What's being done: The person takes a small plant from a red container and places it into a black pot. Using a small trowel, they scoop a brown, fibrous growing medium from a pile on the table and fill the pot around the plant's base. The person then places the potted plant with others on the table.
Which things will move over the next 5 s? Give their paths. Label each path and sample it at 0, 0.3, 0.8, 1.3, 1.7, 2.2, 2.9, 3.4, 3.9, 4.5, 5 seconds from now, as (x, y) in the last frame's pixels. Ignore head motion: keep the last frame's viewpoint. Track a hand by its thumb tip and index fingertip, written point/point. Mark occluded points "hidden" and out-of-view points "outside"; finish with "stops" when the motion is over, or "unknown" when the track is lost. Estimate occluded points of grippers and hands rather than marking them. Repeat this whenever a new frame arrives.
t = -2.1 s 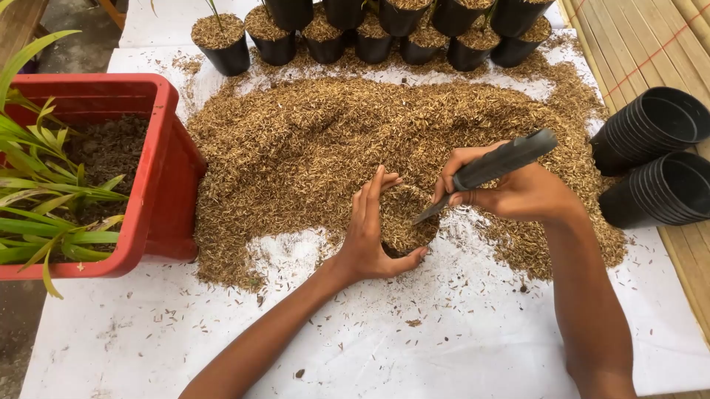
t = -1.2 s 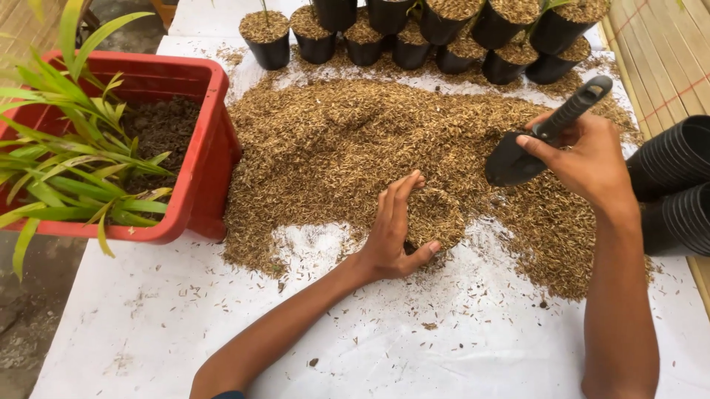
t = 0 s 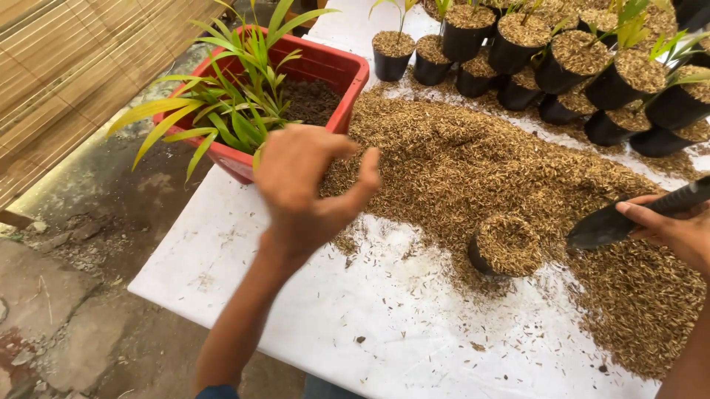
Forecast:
dark garden trowel: (637, 214) (637, 212) (641, 217) (641, 216) (644, 217) (657, 216) (653, 213) (652, 214) (660, 223) (679, 247) (665, 263)
small green seedling: hidden hidden (254, 146) (263, 106) (326, 74) (549, 146) (557, 216) (546, 211) (567, 227) (533, 206) (542, 207)
left hand: (372, 151)/(358, 158) (295, 156)/(256, 127) (273, 138)/(269, 134) (279, 93)/(269, 91) (337, 53)/(332, 44) (555, 141)/(565, 127) (554, 216)/(563, 203) (537, 214)/(555, 204) (529, 233)/(561, 169) (505, 229)/(509, 229) (519, 231)/(527, 224)
right hand: (619, 205)/(621, 203) (617, 208)/(622, 204) (625, 210)/(630, 211) (623, 211)/(633, 210) (624, 211)/(630, 214) (638, 209)/(638, 216) (633, 208)/(638, 215) (633, 209)/(635, 214) (642, 217)/(640, 215) (697, 258)/(701, 246) (684, 273)/(677, 262)

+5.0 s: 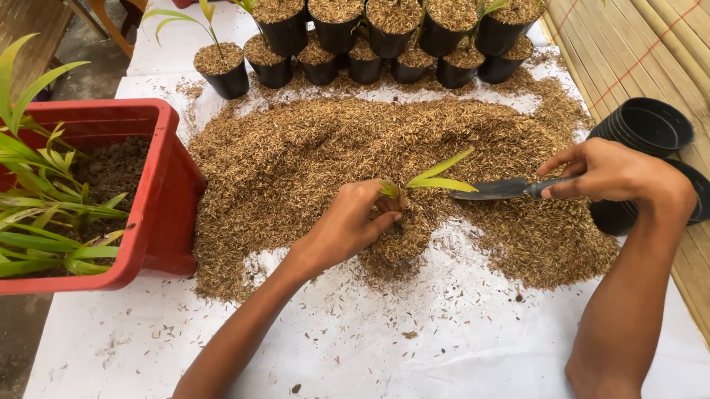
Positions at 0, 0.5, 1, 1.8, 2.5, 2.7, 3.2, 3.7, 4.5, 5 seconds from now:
dark garden trowel: (530, 188) (524, 190) (513, 191) (451, 198) (476, 192) (492, 190) (513, 205) (498, 195) (476, 172) (487, 193)
small green seedling: (406, 187) (410, 190) (415, 200) (414, 202) (413, 200) (411, 202) (411, 198) (408, 192) (412, 199) (413, 202)
right hand: (546, 194)/(540, 183) (543, 196)/(538, 193) (529, 198)/(522, 194) (462, 206)/(464, 204) (496, 199)/(484, 199) (509, 194)/(504, 194) (535, 212)/(517, 197) (522, 203)/(508, 184) (495, 189)/(481, 161) (513, 199)/(490, 184)

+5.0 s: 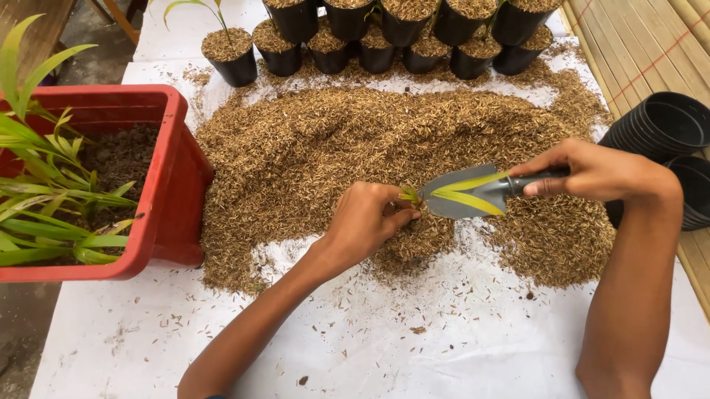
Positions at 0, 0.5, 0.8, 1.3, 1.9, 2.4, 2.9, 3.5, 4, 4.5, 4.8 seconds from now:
dark garden trowel: (501, 187) (498, 187) (495, 184) (489, 183) (495, 183) (493, 183) (481, 182) (470, 181) (469, 179) (483, 181) (502, 187)
left hand: (412, 214)/(416, 207) (409, 214)/(414, 206) (415, 219)/(418, 203) (413, 219)/(419, 205) (411, 220)/(421, 201) (407, 226)/(420, 204) (408, 223)/(418, 206) (405, 226)/(421, 202) (409, 227)/(420, 200) (407, 227)/(420, 206) (408, 224)/(424, 195)
right hand: (529, 194)/(505, 178) (518, 193)/(494, 177) (515, 191)/(491, 177) (507, 190)/(483, 178) (518, 190)/(491, 176) (514, 190)/(488, 175) (502, 189)/(478, 178) (490, 188)/(468, 178) (487, 187)/(463, 177) (505, 185)/(479, 178) (524, 190)/(498, 178)

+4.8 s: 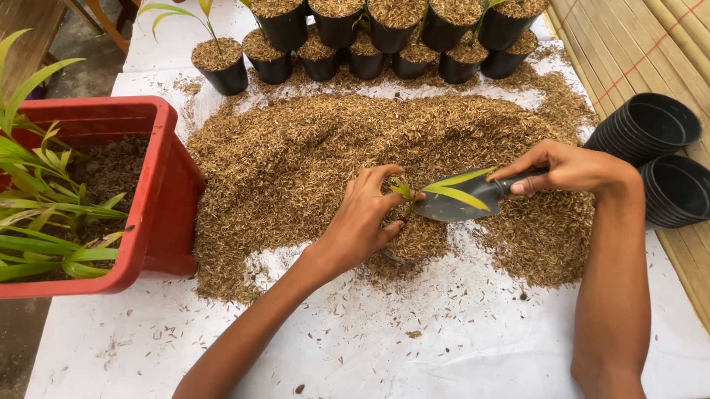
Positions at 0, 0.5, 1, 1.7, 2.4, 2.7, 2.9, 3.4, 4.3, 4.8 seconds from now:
dark garden trowel: (493, 190) (495, 199) (489, 204) (480, 209) (497, 197) (495, 192) (491, 189) (477, 185) (460, 183) (540, 185)
small green seedling: (419, 191) (426, 196) (428, 199) (427, 209) (429, 197) (432, 194) (431, 192) (427, 190) (429, 192) (429, 185)
left hand: (401, 229)/(416, 199) (403, 225)/(415, 207) (398, 225)/(418, 206) (402, 227)/(411, 216) (401, 225)/(417, 208) (405, 230)/(423, 206) (405, 232)/(426, 198) (400, 230)/(419, 196) stops
right hand: (515, 192)/(489, 181) (514, 199)/(492, 195) (507, 206)/(483, 199) (504, 210)/(478, 204) (519, 200)/(495, 194) (518, 195)/(492, 187) (511, 192)/(492, 186) (499, 190)/(474, 183) (483, 190)/(460, 188) (561, 184)/(550, 190)

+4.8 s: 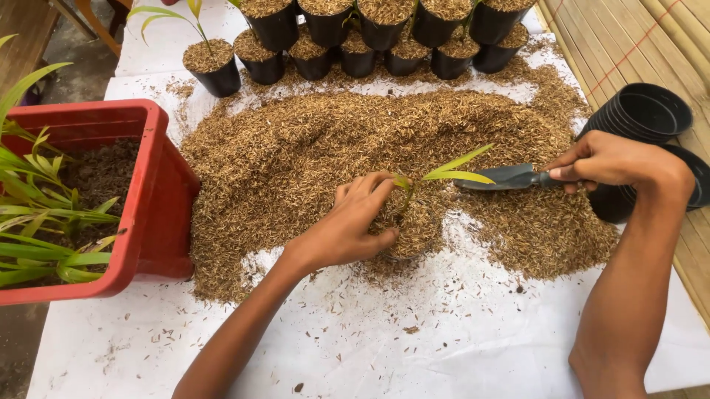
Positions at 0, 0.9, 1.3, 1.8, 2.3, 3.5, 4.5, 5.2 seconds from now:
dark garden trowel: (532, 178) (476, 169) (493, 170) (479, 176) (470, 180) (464, 178) (461, 177) (454, 176)
small green seedling: (420, 181) (428, 189) (428, 189) (437, 200) (438, 202) (416, 195) (425, 197) (430, 199)
left hand: (399, 235)/(411, 190) (390, 269)/(413, 198) (395, 270)/(397, 195) (392, 264)/(387, 180) (382, 266)/(390, 177) (410, 227)/(412, 200) (379, 264)/(385, 180) (375, 255)/(384, 167)
right hand: (553, 176)/(542, 183) (495, 172)/(478, 172) (516, 171)/(496, 166) (506, 178)/(483, 165) (496, 182)/(473, 169) (489, 186)/(466, 164) (486, 183)/(462, 164) (482, 184)/(456, 166)

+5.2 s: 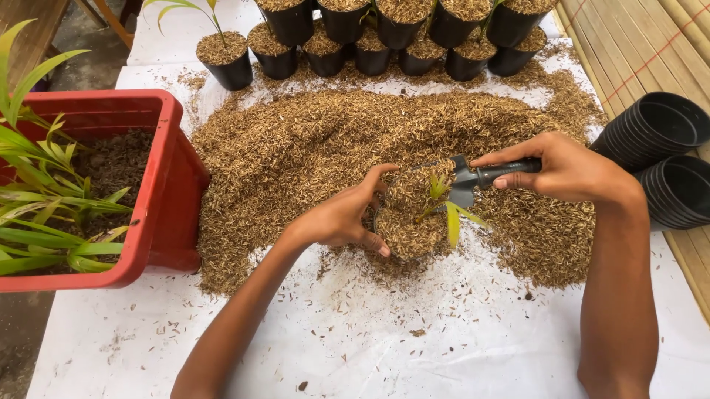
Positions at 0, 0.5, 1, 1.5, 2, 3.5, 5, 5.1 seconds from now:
dark garden trowel: (468, 178) (465, 178) (465, 175) (466, 175) (464, 174) (471, 166) (483, 185) (480, 184)
small green seedling: (444, 201) (443, 210) (444, 210) (441, 212) (434, 217) (420, 209) (420, 220) (423, 221)
left hand: (386, 255)/(398, 167) (377, 243)/(400, 164) (382, 250)/(402, 165) (392, 260)/(391, 172) (378, 251)/(398, 169) (423, 230)/(420, 203) (418, 253)/(410, 157) (416, 264)/(407, 157)

